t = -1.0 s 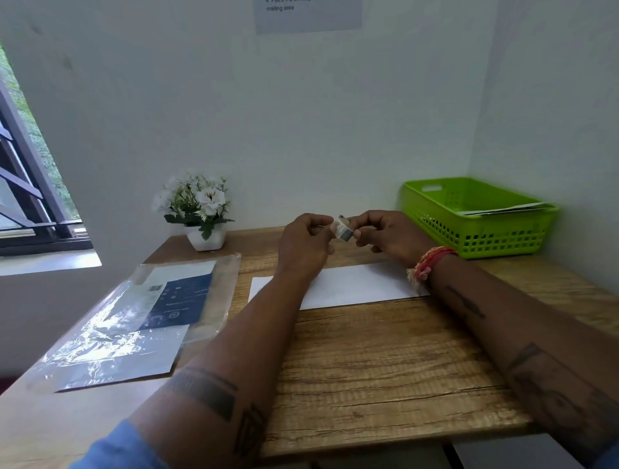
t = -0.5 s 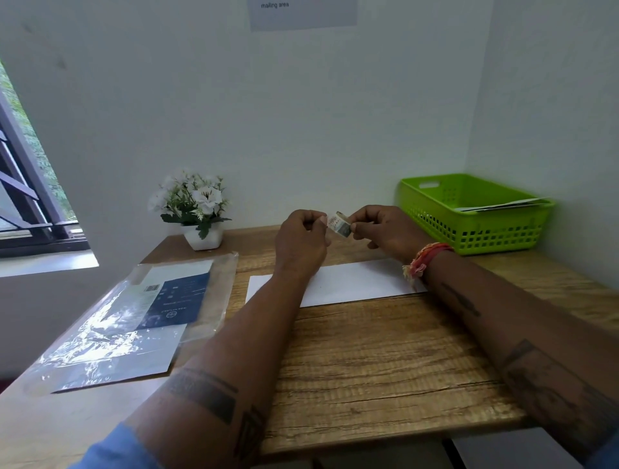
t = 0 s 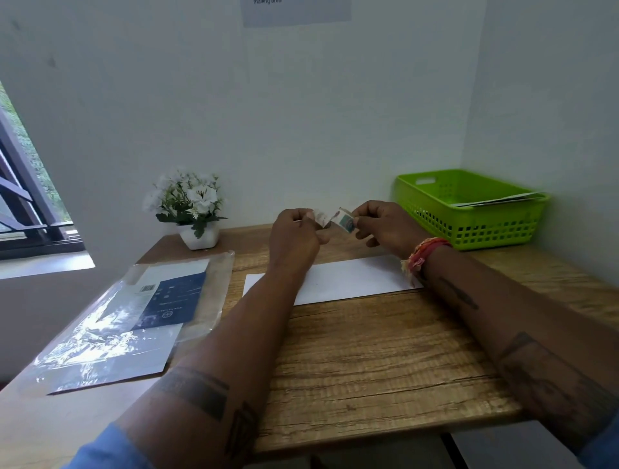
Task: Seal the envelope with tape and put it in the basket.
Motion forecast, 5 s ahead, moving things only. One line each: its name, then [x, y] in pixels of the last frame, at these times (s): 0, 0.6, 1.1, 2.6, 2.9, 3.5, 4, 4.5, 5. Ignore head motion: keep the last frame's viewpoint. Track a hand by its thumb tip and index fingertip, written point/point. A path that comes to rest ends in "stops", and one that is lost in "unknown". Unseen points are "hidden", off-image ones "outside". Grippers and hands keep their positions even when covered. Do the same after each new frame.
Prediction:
small tape roll: [344, 220] [372, 231] stops
short piece of tape: [322, 219] [344, 231] [343, 225] [385, 256] [387, 258] [383, 261] [382, 262] [385, 262] [388, 262]
left hand: [305, 210]/[309, 208] [333, 223]/[335, 222] [339, 215]/[327, 207] [377, 265]/[375, 257] [378, 266]/[378, 258] [379, 267]/[377, 257] [378, 266]/[377, 257] [378, 267]/[388, 255] [376, 267]/[382, 257]
right hand: [355, 220]/[351, 221] [366, 210]/[364, 211] [345, 235]/[345, 225] [386, 253]/[390, 253] [386, 256]/[387, 254] [383, 261]/[386, 257] [381, 262]/[383, 258] [382, 264]/[397, 254] [385, 252]/[412, 253]

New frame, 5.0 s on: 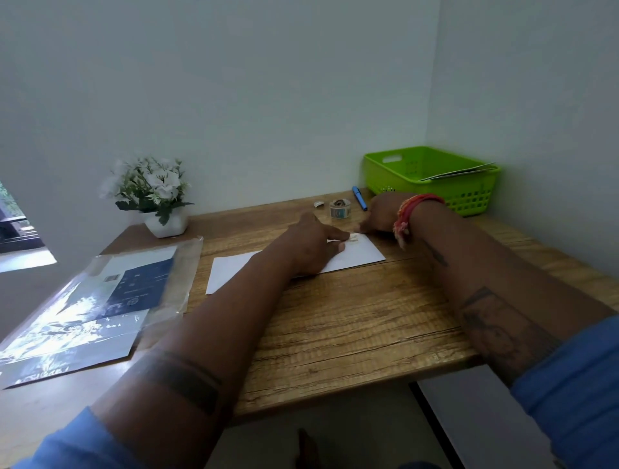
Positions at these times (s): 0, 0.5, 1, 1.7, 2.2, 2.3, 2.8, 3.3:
white envelope: [327, 263] [327, 263] [327, 263] [315, 258] [330, 217] [344, 196] [480, 141] [447, 169]
left hand: [343, 243]/[349, 234] [344, 242]/[347, 232] [343, 243]/[338, 232] [319, 233]/[309, 234] [312, 204]/[315, 188] [327, 195]/[328, 177] [448, 172]/[443, 163] [416, 191]/[414, 184]
right hand: [352, 229]/[378, 229] [345, 231]/[372, 233] [345, 226]/[375, 226] [343, 234]/[356, 231] [376, 218]/[377, 210] [392, 199]/[396, 194] [522, 134]/[519, 128] [465, 156]/[475, 161]

